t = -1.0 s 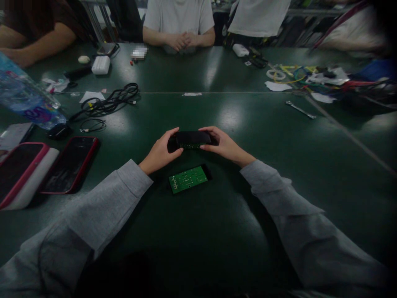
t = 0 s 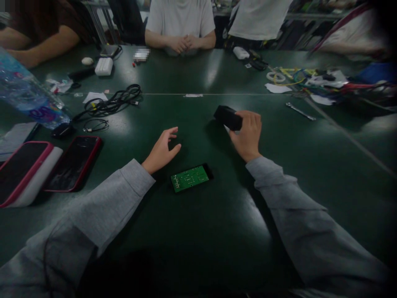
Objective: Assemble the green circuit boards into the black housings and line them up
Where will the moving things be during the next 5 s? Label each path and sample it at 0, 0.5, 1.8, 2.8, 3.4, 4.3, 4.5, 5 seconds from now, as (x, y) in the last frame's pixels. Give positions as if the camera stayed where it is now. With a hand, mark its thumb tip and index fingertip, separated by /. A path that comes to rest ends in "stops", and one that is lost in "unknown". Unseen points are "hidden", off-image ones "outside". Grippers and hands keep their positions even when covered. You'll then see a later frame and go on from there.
black plastic housing: (228, 118) (221, 121) (222, 120) (236, 117) (235, 116) (239, 119) stops
green circuit board with display: (208, 129) (223, 113) (224, 113) (222, 120) (216, 120) stops
black plastic housing: (209, 171) (209, 171) (209, 171) (209, 171) (209, 171) (209, 171) (209, 172) (212, 148)
green circuit board with display: (190, 179) (190, 179) (190, 179) (190, 179) (190, 179) (190, 179) (189, 179) (195, 144)
left hand: (180, 146)/(179, 129) (179, 146)/(181, 132) (179, 147)/(182, 134) (179, 147)/(183, 136) (180, 147)/(183, 137) (179, 145)/(184, 139) (179, 145)/(184, 138) (171, 136)/(176, 130)
right hand: (231, 128)/(233, 114) (213, 137)/(218, 118) (219, 132)/(222, 116) (236, 128)/(239, 114) (230, 130)/(224, 115) (202, 193)/(182, 167) (200, 191)/(184, 169) (198, 154)/(196, 137)

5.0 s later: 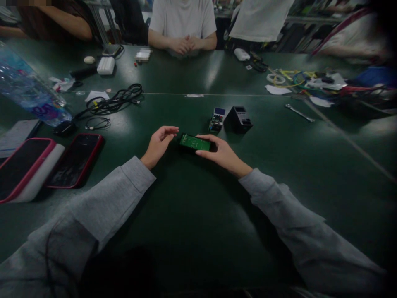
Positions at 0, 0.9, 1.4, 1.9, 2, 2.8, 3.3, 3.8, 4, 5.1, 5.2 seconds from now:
black plastic housing: (212, 147) (204, 147) (186, 141) (187, 145) (187, 145) (190, 142) (204, 131) (210, 128) (202, 133) (201, 128) (201, 127)
green circuit board with display: (195, 143) (194, 138) (190, 136) (186, 134) (186, 134) (187, 153) (189, 143) stops
left hand: (172, 135)/(177, 130) (187, 155)/(191, 148) (186, 156)/(187, 153) (186, 155)/(186, 151) stops
right hand: (198, 153)/(197, 137) (198, 146)/(194, 132) (192, 160)/(180, 155) (190, 159)/(182, 146) (191, 159)/(184, 143) (196, 153)/(192, 137) (206, 148)/(211, 129) (211, 135)/(210, 124) (206, 137)/(205, 130) (206, 137)/(205, 124) (205, 136)/(206, 124)

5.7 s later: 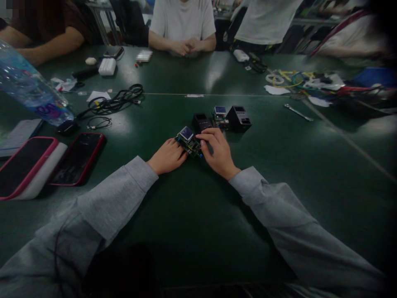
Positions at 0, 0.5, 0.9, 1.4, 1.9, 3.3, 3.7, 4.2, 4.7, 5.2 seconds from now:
black plastic housing: (202, 124) (202, 124) (202, 124) (202, 124) (202, 124) (202, 124) (199, 120) (202, 126) (195, 128) (193, 129)
green circuit board with display: (189, 141) (189, 140) (190, 140) (190, 140) (190, 141) (175, 130) (169, 124) stops
left hand: (188, 154)/(186, 149) (188, 153)/(186, 150) (188, 154)/(186, 150) (188, 153)/(187, 149) (188, 154)/(188, 150) (193, 165)/(183, 168) (181, 140)/(179, 138) (179, 146)/(177, 133) (179, 144)/(179, 132) (180, 145)/(180, 129)
right hand: (204, 142)/(196, 137) (192, 153)/(191, 137) (192, 154)/(192, 135) (193, 153)/(192, 134) (193, 152)/(192, 134) (172, 139)/(173, 127) (190, 144)/(188, 128) (203, 143)/(203, 129) (197, 151)/(195, 133) (196, 152)/(193, 132)

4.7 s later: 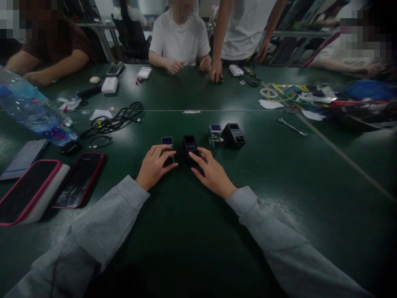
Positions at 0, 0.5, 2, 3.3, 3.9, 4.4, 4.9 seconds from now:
black plastic housing: (234, 135) (234, 135) (234, 135) (234, 135) (233, 137) (223, 143) (224, 143)
green circuit board with display: (216, 135) (216, 135) (215, 135) (204, 143) stops
right hand: (193, 170)/(190, 154) (192, 171)/(189, 153) (209, 155)/(209, 140) (208, 158)/(206, 148) (230, 144)/(236, 131) (223, 155)/(224, 141) (212, 164)/(210, 147)

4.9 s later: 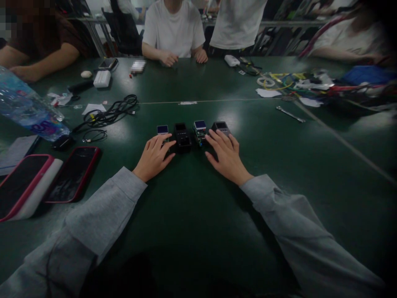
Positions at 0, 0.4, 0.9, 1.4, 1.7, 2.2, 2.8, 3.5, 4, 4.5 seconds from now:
right hand: (210, 152)/(207, 135) (210, 153)/(206, 140) (223, 140)/(221, 133) (224, 139)/(221, 132) (225, 140)/(223, 130) (216, 147)/(211, 137) (216, 147)/(211, 139) (212, 150)/(207, 141) stops

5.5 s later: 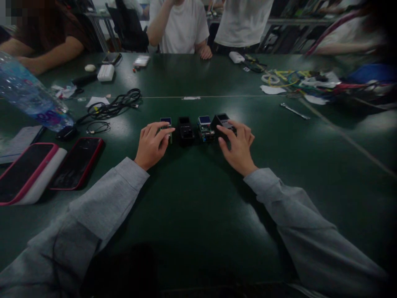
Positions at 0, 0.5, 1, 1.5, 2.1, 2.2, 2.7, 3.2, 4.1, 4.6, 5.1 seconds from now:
black plastic housing: (222, 124) (222, 124) (222, 124) (222, 124) (222, 124) (222, 124) (223, 125) (233, 126) stops
left hand: (166, 137)/(174, 129) (151, 131)/(155, 122) (156, 138)/(161, 127) (157, 138)/(161, 127) stops
right hand: (222, 139)/(219, 126) (225, 138)/(223, 125) (224, 138)/(223, 125) (223, 139)/(223, 125) (224, 139)/(223, 125) (224, 139)/(223, 124) (224, 139)/(224, 125) (233, 132)/(239, 121) (236, 130)/(239, 124) stops

